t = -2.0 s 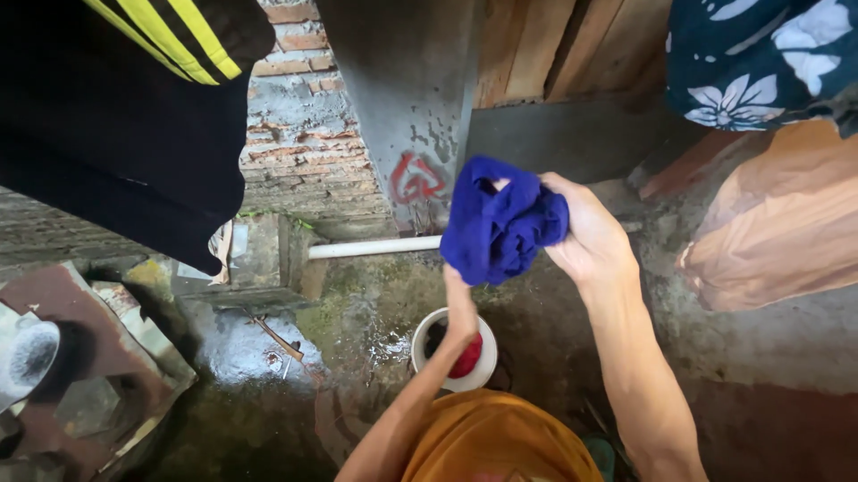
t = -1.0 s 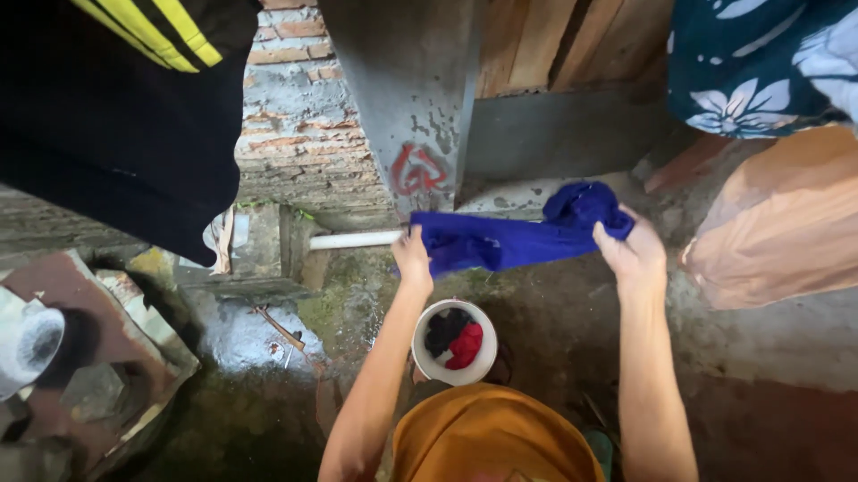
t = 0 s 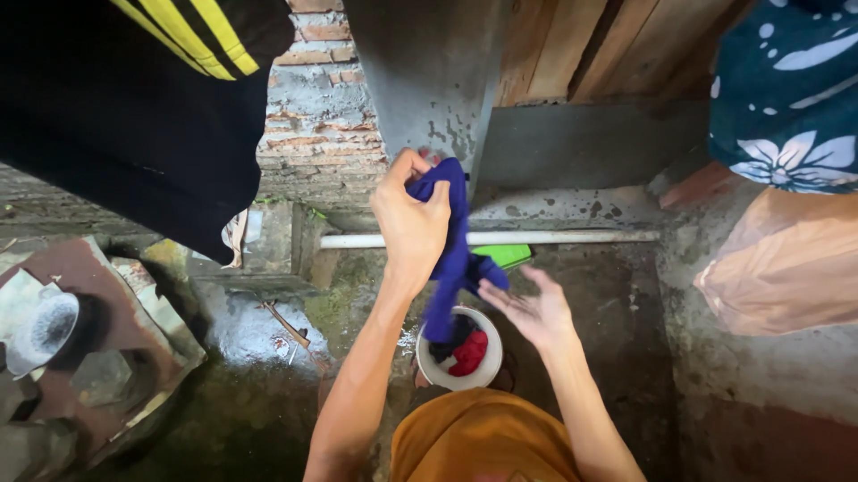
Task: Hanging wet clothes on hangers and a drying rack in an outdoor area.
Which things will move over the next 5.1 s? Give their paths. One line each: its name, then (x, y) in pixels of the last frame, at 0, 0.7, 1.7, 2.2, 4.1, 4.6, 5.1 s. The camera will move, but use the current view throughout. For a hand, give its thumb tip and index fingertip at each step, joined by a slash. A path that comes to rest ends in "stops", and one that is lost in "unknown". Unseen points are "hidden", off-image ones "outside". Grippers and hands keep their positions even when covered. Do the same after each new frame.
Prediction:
blue shirt: (450, 244) (436, 243) (482, 242) (475, 224) (441, 202) (434, 222) (427, 197)
left hand: (444, 178)/(430, 180) (403, 194)/(396, 184) (385, 219)/(375, 191) (402, 193)/(407, 190) (436, 198)/(450, 166) (430, 186)/(432, 146) (413, 167)/(421, 134)
right hand: (530, 265)/(503, 280) (483, 244)/(488, 239) (553, 213)/(569, 197) (553, 187)/(551, 180) unknown

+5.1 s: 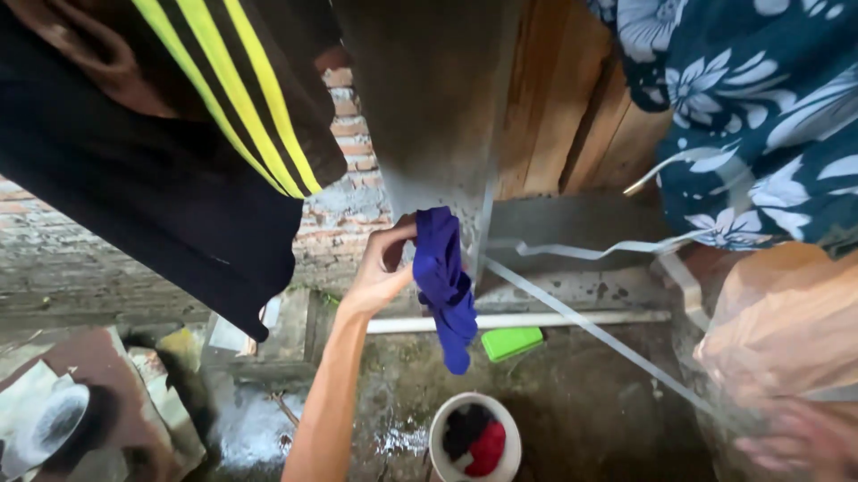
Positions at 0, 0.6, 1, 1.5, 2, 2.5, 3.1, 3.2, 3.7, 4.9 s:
blue shirt: (444, 284) (463, 343) (469, 330) (440, 321) (444, 340) (480, 329) (467, 334) (461, 336) (520, 351) (531, 347)
silver wire hanger: (630, 288) (507, 309) (509, 312) (471, 299) (454, 309) (475, 304) (474, 307) (467, 306) (554, 310) (530, 291)
left hand: (432, 258)/(437, 230) (476, 279)/(489, 279) (475, 288)/(470, 291) (443, 286)/(428, 291) (430, 300)/(428, 301) (452, 290)/(461, 286) (452, 293)/(461, 286) (444, 291)/(452, 285) (398, 321)/(398, 287) (450, 279)/(444, 277)
right hand: (805, 437)/(791, 416) (599, 352)/(574, 354) (491, 347)/(501, 320) (499, 331)/(495, 327) (546, 300)/(536, 293) (543, 320)/(547, 305) (554, 317)/(552, 279) (554, 333)/(556, 313) (642, 328)/(640, 321) (625, 321)/(625, 310)

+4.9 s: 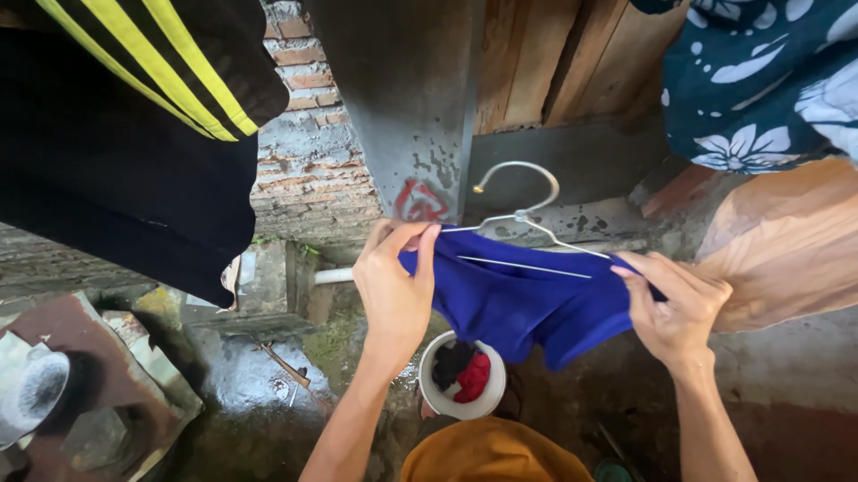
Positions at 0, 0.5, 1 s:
blue shirt: (526, 297) (528, 290) (510, 273)
silver wire hanger: (523, 238) (522, 233) (519, 220)
left hand: (437, 231)/(430, 230) (446, 228)/(439, 214) (455, 225)/(446, 217)
right hand: (622, 263)/(622, 251) (628, 250)/(624, 243) (620, 242)/(621, 212)

